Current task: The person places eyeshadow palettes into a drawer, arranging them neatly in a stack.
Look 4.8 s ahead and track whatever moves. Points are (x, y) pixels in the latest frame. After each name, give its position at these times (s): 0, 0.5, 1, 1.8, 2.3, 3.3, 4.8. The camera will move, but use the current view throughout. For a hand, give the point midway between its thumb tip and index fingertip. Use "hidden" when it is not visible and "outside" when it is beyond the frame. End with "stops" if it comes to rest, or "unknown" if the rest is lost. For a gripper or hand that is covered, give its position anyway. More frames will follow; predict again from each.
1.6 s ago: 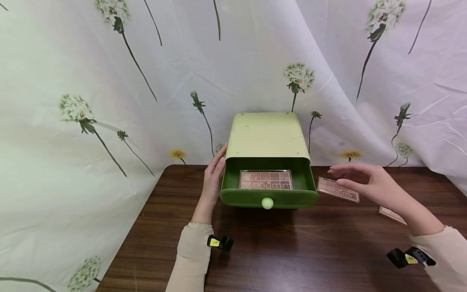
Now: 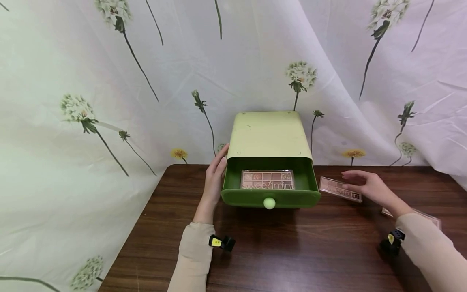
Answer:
pink eyeshadow palette: (341, 190) (341, 190) (340, 189) (340, 190) (341, 190) (346, 186) (354, 185)
right hand: (332, 179) (329, 182) (325, 186) (324, 189) (327, 188) (333, 185) (342, 186)

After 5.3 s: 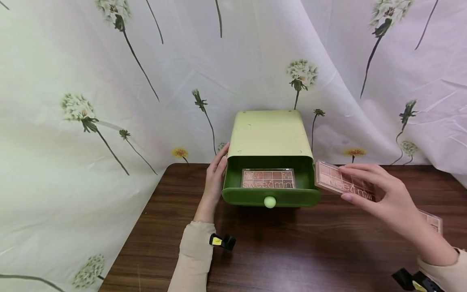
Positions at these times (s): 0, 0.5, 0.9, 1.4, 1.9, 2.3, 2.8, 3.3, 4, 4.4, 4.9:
pink eyeshadow palette: (344, 182) (325, 177) (306, 174) (288, 172) (278, 171) (271, 174) (269, 177) stops
right hand: (333, 184) (313, 179) (295, 177) (275, 174) (264, 174) (258, 176) (255, 178) (254, 180) (255, 178) (255, 175) (270, 168)

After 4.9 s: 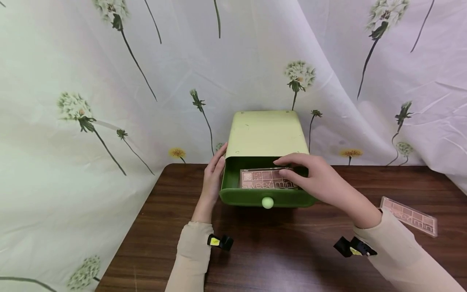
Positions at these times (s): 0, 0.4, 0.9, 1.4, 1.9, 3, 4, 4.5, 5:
right hand: (267, 168) (292, 169) (330, 174) (352, 187) (369, 192) (398, 201) (396, 211) (396, 209) (391, 211)

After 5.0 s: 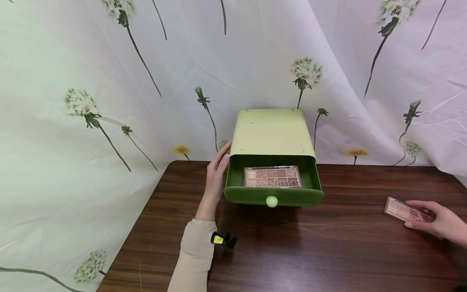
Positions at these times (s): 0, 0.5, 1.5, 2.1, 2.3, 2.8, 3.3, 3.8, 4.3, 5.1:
pink eyeshadow palette: (412, 216) (412, 215) (412, 213) (401, 207) (396, 206) (387, 204) (379, 202) (374, 198) (370, 189) (348, 181)
right hand: (397, 212) (396, 213) (395, 208) (385, 205) (380, 204) (370, 202) (360, 200) (356, 197) (353, 191) (334, 183)

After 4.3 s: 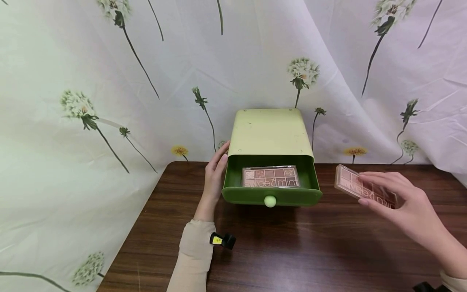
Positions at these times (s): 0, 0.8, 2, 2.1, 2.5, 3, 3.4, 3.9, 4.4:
pink eyeshadow palette: (366, 188) (346, 180) (299, 167) (294, 167) (282, 167) (274, 171) (274, 171) (273, 174) (273, 176)
right hand: (351, 190) (332, 182) (284, 170) (280, 170) (267, 170) (257, 174) stops

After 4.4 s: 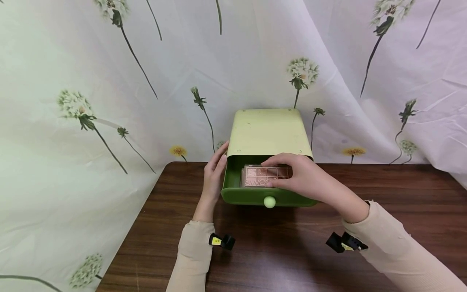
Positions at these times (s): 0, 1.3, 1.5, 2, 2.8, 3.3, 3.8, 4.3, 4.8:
pink eyeshadow palette: (272, 176) (273, 177) (273, 177) (273, 177) (273, 177) (273, 177) (273, 173) (272, 170) (272, 166)
green drawer with round knob: (270, 186) (270, 186) (270, 186) (270, 186) (271, 186) (271, 186) (271, 182) (271, 180) (270, 176)
right hand: (255, 177) (266, 209) (262, 214) (262, 207) (260, 205) (259, 205) (259, 201) (257, 196) (257, 190)

